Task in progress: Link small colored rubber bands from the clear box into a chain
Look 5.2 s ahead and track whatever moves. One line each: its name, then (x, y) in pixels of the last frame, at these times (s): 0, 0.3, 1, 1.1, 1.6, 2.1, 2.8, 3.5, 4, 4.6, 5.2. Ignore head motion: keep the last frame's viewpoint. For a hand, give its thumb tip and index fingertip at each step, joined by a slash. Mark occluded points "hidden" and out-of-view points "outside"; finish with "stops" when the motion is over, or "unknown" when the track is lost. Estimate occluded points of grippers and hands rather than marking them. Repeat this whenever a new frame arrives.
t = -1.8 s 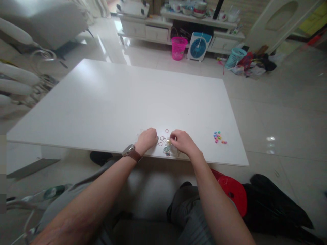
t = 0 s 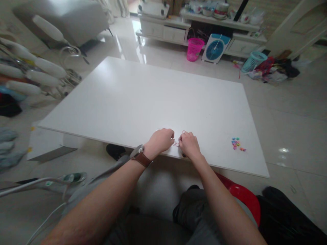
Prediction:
left hand: (171, 139)/(172, 140) (171, 138)/(172, 139) (181, 132)/(181, 133) (181, 132)/(181, 133) (182, 132)/(182, 132) (184, 133)/(184, 131) (180, 133)/(182, 128) (184, 132)/(184, 132) (185, 131)/(184, 130) (184, 130)/(183, 127) (182, 126)/(182, 123)
right hand: (181, 140)/(180, 141) (182, 137)/(182, 138) (181, 132)/(183, 132) (181, 131)/(184, 132) (182, 131)/(184, 132) (183, 130)/(185, 131) (186, 128)/(190, 128) (183, 130)/(186, 130) (185, 129)/(187, 129) (184, 129)/(185, 130) (175, 141)/(177, 142)

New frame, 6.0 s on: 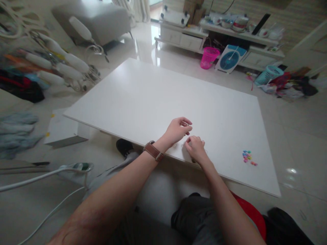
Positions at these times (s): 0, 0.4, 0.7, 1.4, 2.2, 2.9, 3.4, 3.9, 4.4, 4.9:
small rubber band chain: (189, 131) (194, 134) (195, 136) (189, 134) hidden hidden (195, 132) stops
left hand: (191, 129)/(192, 126) (193, 132)/(194, 130) (200, 135)/(196, 132) (191, 128)/(192, 126) (195, 127)/(192, 123) (199, 128)/(194, 124) (202, 130)/(193, 127) (198, 130)/(196, 127) (195, 134)/(199, 133) (202, 133)/(200, 130)
right hand: (186, 142)/(186, 144) (196, 133)/(196, 135) (195, 134)/(195, 136) (191, 137)/(190, 135) (188, 142)/(186, 144) (202, 130)/(201, 131) (196, 132)/(196, 135) (199, 131)/(196, 131) (194, 136)/(194, 137) (199, 134)/(198, 132)

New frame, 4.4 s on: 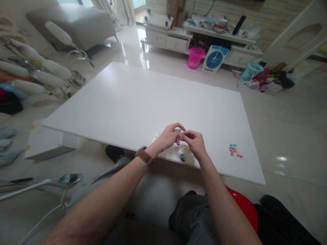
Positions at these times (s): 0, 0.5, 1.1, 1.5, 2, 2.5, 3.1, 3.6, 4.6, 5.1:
small rubber band chain: (181, 134) (183, 133) (182, 134) (182, 140) (183, 143) (187, 138) (190, 139) (190, 139) hidden hidden
left hand: (181, 133)/(185, 131) (187, 131)/(185, 129) (183, 134)/(184, 130) (183, 140)/(184, 134) (187, 144)/(185, 137) (182, 131)/(180, 131) (176, 147)/(176, 146) (181, 144)/(180, 146) (184, 144)/(180, 146) (173, 145)/(175, 147)
right hand: (180, 135)/(180, 136) (184, 132)/(184, 131) (182, 136)/(184, 134) (181, 141)/(184, 139) (183, 145)/(184, 145) (187, 140)/(190, 142) (189, 157)/(190, 158) (193, 152)/(193, 152) (196, 144)/(194, 146) (196, 145)/(195, 147)

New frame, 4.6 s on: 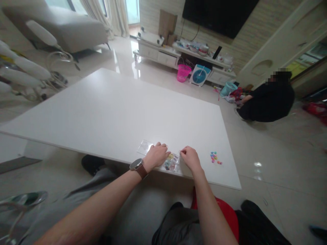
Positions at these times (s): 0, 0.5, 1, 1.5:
left hand: (169, 152)/(166, 154) (159, 153)/(161, 155) (162, 151)/(166, 151) (173, 157)/(175, 157)
right hand: (182, 152)/(180, 154) (181, 154)/(180, 155) (183, 153)/(182, 154) (177, 160)/(176, 160)

